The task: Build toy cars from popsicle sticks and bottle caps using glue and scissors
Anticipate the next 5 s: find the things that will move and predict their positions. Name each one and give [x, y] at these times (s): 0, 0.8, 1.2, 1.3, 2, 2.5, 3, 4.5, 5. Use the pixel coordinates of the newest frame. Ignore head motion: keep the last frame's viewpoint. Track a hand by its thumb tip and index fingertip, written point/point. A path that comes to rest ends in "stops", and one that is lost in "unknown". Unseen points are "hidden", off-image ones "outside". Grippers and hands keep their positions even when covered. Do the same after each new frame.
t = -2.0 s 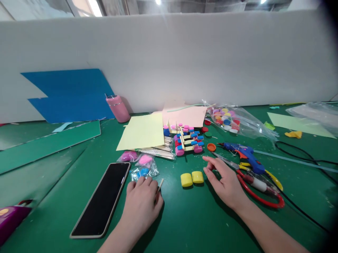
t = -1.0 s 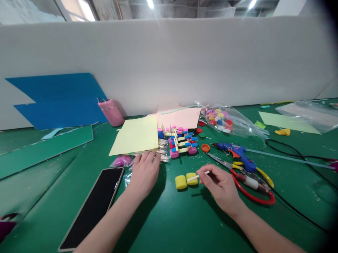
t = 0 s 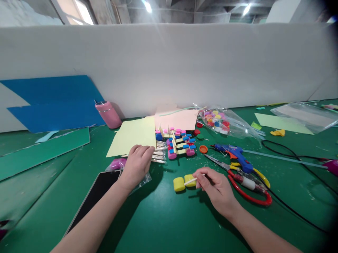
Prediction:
short wooden stick: [194, 180] [194, 188] [187, 188] [186, 188] [185, 192] [185, 189] [184, 185] stops
left hand: [149, 154]/[155, 152] [181, 194]/[185, 193] [178, 196]/[183, 200] [177, 197]/[182, 199] [178, 197]/[182, 199] [175, 195]/[181, 195] [174, 192]/[181, 189] [170, 193]/[172, 180] unknown
right hand: [198, 176]/[195, 180] [201, 174]/[195, 184] [208, 169]/[206, 186] [205, 170]/[204, 178] [189, 193]/[186, 192] [191, 189]/[188, 187] [193, 186]/[188, 184] [193, 185]/[189, 187] [193, 185]/[189, 187]

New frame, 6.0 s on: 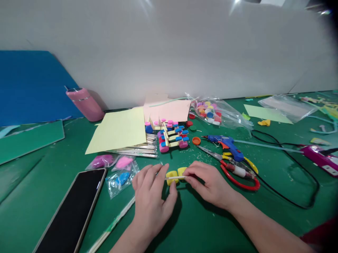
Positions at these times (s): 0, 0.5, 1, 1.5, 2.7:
short wooden stick: [176, 178] [179, 181] [184, 187] [185, 186] [169, 177]
red and yellow scissors: [230, 165] [230, 165] [230, 165] [230, 165] [220, 186]
left hand: [169, 181]/[170, 168] [177, 185]/[181, 182] [180, 192]/[186, 192] [179, 192]/[187, 191] [170, 179]/[174, 180]
right hand: [186, 178]/[182, 179] [184, 182]/[179, 180] [241, 166]/[240, 157] [243, 154]/[242, 147] [221, 207]/[220, 180]

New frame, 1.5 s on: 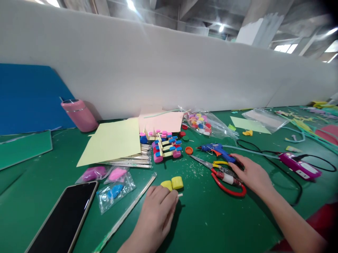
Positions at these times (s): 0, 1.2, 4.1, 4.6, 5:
short wooden stick: [179, 195] [165, 186] [181, 173] [180, 171] [175, 177]
red and yellow scissors: [218, 172] [211, 193] [209, 197] [206, 196] [204, 198]
left hand: [174, 201]/[181, 200] [165, 188]/[169, 189] unknown
right hand: [231, 163]/[230, 156] [213, 215]/[211, 188] [207, 225]/[207, 210] [208, 227]/[204, 204] [209, 229]/[203, 209]

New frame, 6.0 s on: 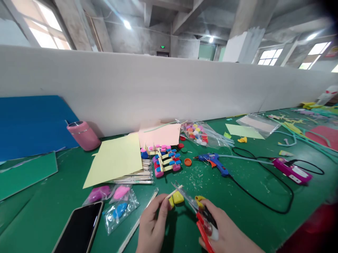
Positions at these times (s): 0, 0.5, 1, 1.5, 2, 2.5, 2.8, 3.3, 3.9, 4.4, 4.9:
short wooden stick: [173, 193] [168, 196] [161, 195] [149, 193] [169, 202] [169, 200] [168, 199] [171, 193] [168, 197] stops
red and yellow scissors: [200, 215] [198, 212] [195, 210] [205, 214] [202, 220] [195, 221] [194, 225] [199, 216] [197, 222] stops
left hand: [169, 202]/[172, 199] [168, 198]/[172, 200] [170, 194]/[173, 203] [150, 190]/[157, 190] [167, 209]/[174, 200] [170, 208]/[176, 212] [171, 208]/[178, 208] [167, 206]/[168, 199] [161, 205]/[165, 198] stops
right hand: [203, 237]/[195, 213] [203, 228]/[199, 201] [199, 228]/[195, 200] [202, 237]/[201, 204] [205, 243]/[202, 209] [198, 242]/[195, 209] [198, 249]/[196, 231] [200, 251]/[197, 229] outside/[192, 246] outside/[193, 245] outside/[195, 243]

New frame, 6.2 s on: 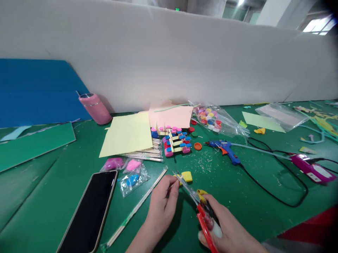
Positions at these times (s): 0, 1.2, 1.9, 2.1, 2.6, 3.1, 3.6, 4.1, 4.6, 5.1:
red and yellow scissors: [201, 207] [204, 217] [202, 204] [202, 204] [196, 209] [198, 213] [198, 214] [198, 213] stops
left hand: [178, 185]/[182, 188] [181, 190]/[185, 196] [177, 183]/[173, 171] [176, 183]/[174, 173] [171, 184]/[176, 192] [173, 190]/[178, 200] [172, 190]/[177, 202] [173, 188]/[180, 191] [177, 185]/[179, 193] [178, 186]/[178, 194]
right hand: [198, 234]/[199, 213] [206, 248]/[200, 221] [198, 244]/[200, 221] [202, 243]/[202, 221] [197, 238]/[194, 211] [200, 236]/[195, 215] [203, 246]/[195, 211] [199, 239]/[196, 217] [201, 236]/[197, 212] [201, 237]/[195, 208]

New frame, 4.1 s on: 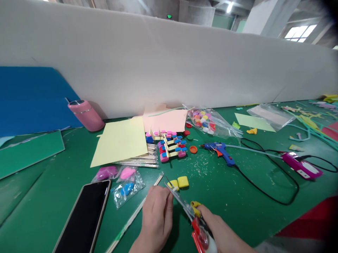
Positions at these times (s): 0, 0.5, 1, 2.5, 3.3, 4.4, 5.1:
left hand: [168, 196]/[175, 199] [172, 192]/[175, 201] [174, 193]/[174, 202] [167, 194]/[169, 203] [169, 194]/[171, 202] [170, 196]/[171, 206] [171, 196]/[171, 206]
right hand: [197, 248]/[193, 224] [199, 245]/[194, 219] [199, 246]/[192, 215] [198, 247]/[197, 223] [196, 237]/[192, 216] [200, 239]/[196, 215] [200, 232]/[199, 215]

